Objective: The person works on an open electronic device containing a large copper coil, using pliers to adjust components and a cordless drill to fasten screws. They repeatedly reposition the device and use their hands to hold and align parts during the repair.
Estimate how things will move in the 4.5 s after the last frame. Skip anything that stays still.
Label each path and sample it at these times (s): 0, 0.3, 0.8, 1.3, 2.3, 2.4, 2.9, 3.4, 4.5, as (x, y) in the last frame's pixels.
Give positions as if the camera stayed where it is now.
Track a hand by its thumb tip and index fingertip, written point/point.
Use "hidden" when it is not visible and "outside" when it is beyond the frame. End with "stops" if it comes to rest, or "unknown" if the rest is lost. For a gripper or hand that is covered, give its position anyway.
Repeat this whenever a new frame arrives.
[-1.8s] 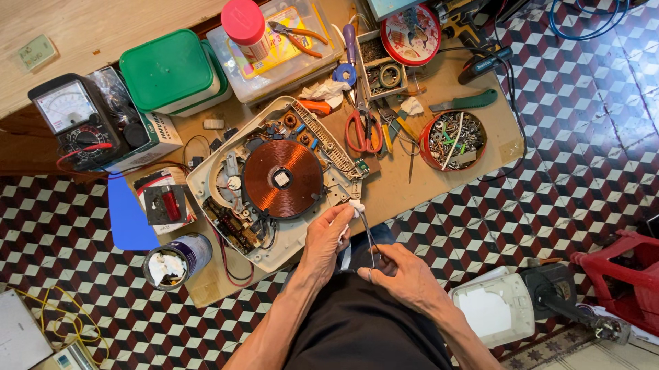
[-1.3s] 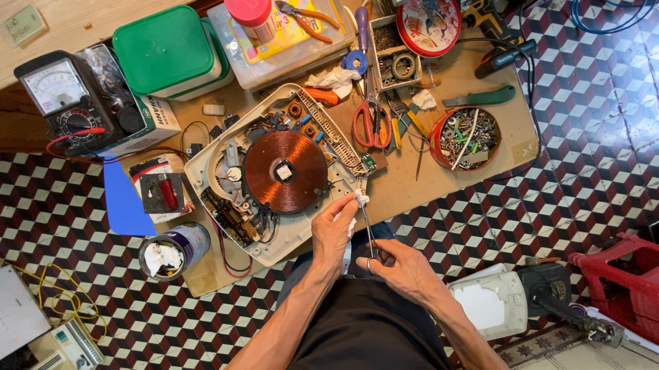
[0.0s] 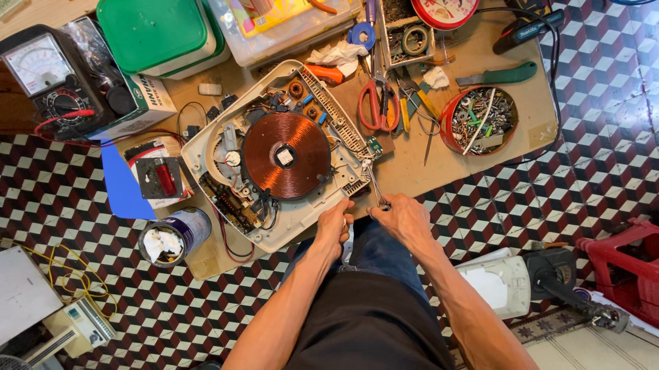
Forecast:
metal forceps: (376, 190) (370, 190) (367, 191) (384, 196) (371, 191) (374, 190) (378, 203) (402, 189) (392, 198)
small white tissue wad: (367, 164) (367, 163) (370, 164) (376, 170) (368, 164) (369, 164) (367, 178) (381, 172) (373, 182)
left hand: (345, 201)/(351, 205) (339, 201)/(351, 204) (341, 202)/(348, 210) (341, 202)/(350, 206) (342, 201)/(351, 207) (342, 200)/(350, 208) (341, 204)/(349, 210) (339, 204)/(346, 213) (350, 209)/(351, 220)
right hand: (373, 212)/(383, 204) (364, 210)/(380, 208) (356, 204)/(370, 206) (376, 218)/(382, 209) (364, 208)/(373, 203) (369, 208)/(371, 202) (377, 225)/(385, 217) (411, 212)/(425, 203) (396, 201)/(394, 212)

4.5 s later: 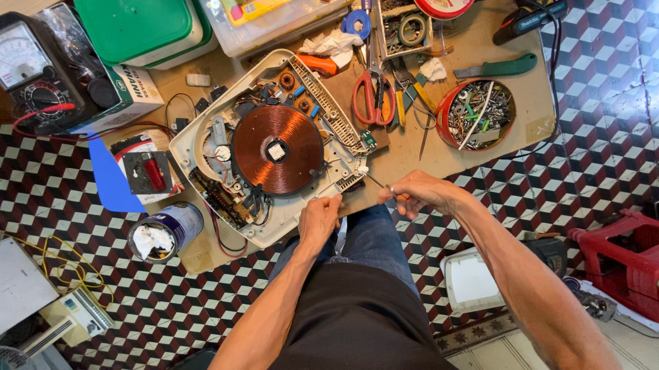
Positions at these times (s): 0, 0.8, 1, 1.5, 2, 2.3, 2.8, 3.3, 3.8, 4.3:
metal forceps: (382, 186) (382, 176) (376, 184) (368, 186) (375, 177) (386, 168) (391, 165) (393, 165) (389, 184) (445, 156)
small white tissue wad: (362, 170) (358, 167) (360, 167) (363, 160) (365, 153) (363, 153) (376, 149) (368, 156) hidden hidden
left hand: (340, 197)/(341, 208) (358, 184)/(356, 167) (358, 187)/(354, 168) (361, 179)/(359, 163) (359, 185)/(358, 152) (359, 187)/(357, 152) (362, 187)/(365, 165) (332, 195)/(332, 197) (368, 150)/(377, 148) (379, 55)/(361, 36)
right hand: (386, 190)/(385, 200) (390, 187)/(407, 177) (377, 187)/(384, 203) (378, 182)/(361, 200) (378, 197)/(378, 193) (390, 177)/(403, 191) (408, 160)/(388, 174) (403, 157)/(389, 177) (401, 188)/(388, 202) (450, 165)/(442, 181)

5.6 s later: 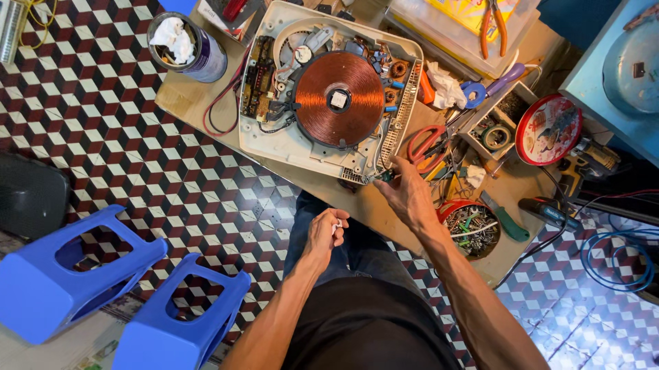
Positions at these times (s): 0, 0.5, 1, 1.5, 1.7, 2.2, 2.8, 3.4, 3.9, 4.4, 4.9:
small green circuit board: (387, 176) (370, 178) (371, 178) (369, 181) (367, 180) (371, 179) (369, 178) (375, 170) (397, 169) (405, 166) (402, 165)
left hand: (335, 221)/(345, 218) (345, 202)/(358, 207) (362, 200)/(361, 196) (369, 203)/(366, 188) (368, 204)/(366, 189) (372, 206)/(370, 196) (373, 206)/(367, 191) (376, 181)/(372, 172) (383, 173)/(378, 172) (391, 174)/(376, 167) (387, 174)/(371, 164)
right hand: (377, 185)/(392, 161) (368, 188)/(381, 165) (372, 196)/(390, 173) (372, 193)/(387, 179) (370, 193)/(387, 175) (373, 195)/(389, 177) (373, 195)/(388, 176) (386, 185)/(385, 179) (397, 196)/(396, 188) (390, 206)/(385, 199) (396, 210)/(390, 205)

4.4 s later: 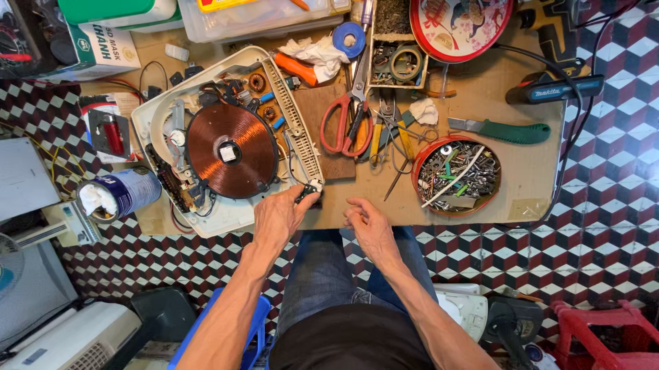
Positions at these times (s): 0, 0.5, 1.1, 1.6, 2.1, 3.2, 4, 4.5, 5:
small green circuit board: (307, 192) (304, 192) (305, 191) (304, 197) (302, 204) (294, 190) (288, 194) (299, 199) (329, 195)
open induction cooker with copper coil: (229, 147) (229, 147) (229, 147) (229, 147) (229, 147) (229, 147) (229, 147) (204, 177) (230, 180)
left hand: (317, 195)/(303, 194) (314, 197)/(298, 195) (315, 197)/(300, 202) (309, 210)/(290, 211) (295, 204)/(286, 196) (287, 213)/(304, 183) (283, 216)/(288, 182) (255, 253)/(252, 224) (225, 281)/(224, 264)
right hand: (352, 212)/(349, 203) (361, 211)/(360, 203) (357, 216)/(357, 207) (363, 238)/(363, 227) (360, 291)/(362, 279) (318, 324)/(319, 310) (321, 309)/(321, 296) (303, 218)/(321, 206) (322, 206)/(330, 198)

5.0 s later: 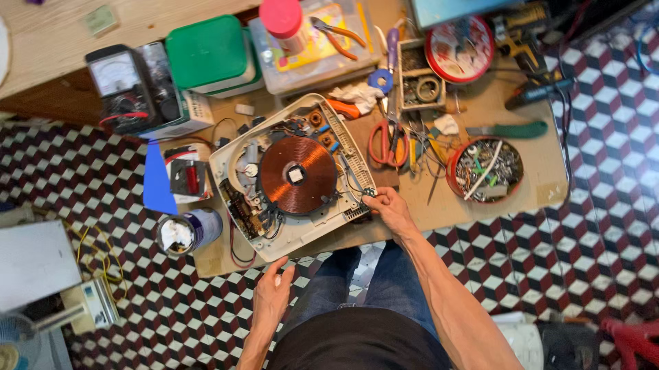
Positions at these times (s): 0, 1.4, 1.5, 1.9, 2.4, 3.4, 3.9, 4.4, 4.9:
metal forceps: (425, 147) hidden hidden hidden hidden (406, 130) (391, 128) (352, 166) (343, 166)
small green circuit board: (370, 193) (343, 182) stops
open induction cooker with copper coil: (291, 179) (283, 169) (284, 170) (281, 167) (282, 168) (281, 177) stops
left hand: (291, 268)/(284, 259) (296, 203)/(305, 195) (300, 201)/(310, 194) (316, 191)/(327, 185) (328, 184)/(338, 180) (374, 160)/(374, 154) (388, 134)/(392, 131) (340, 146)/(345, 149) (337, 155)/(339, 155)
right hand: (367, 199)/(372, 194) (337, 125)/(340, 120) (331, 118)/(332, 113) (327, 115)/(326, 112) (335, 126)/(331, 119) (415, 123)/(420, 124) (393, 137)/(391, 123) (355, 173)/(357, 156) (339, 179)/(354, 167)

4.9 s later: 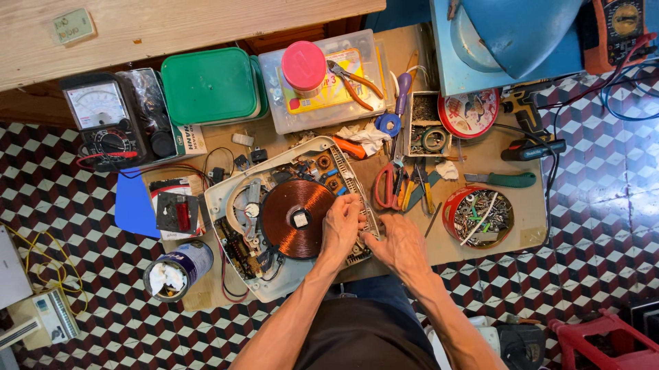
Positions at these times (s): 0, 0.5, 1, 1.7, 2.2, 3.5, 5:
metal forceps: (366, 216) (362, 193) (360, 189) (356, 197) (347, 202) (339, 190) (333, 178)
left hand: (358, 202)/(357, 198) (344, 208)/(339, 196) (333, 199)/(327, 187) (321, 202)/(314, 189) (316, 175)/(297, 143) (336, 197)/(308, 134) (333, 193)/(308, 134)
right hand: (366, 234)/(378, 219) (366, 213)/(380, 200) (371, 208)/(380, 205) (362, 215)/(374, 209) (354, 231)/(355, 199) (345, 215)/(346, 185) (335, 204)/(339, 174)

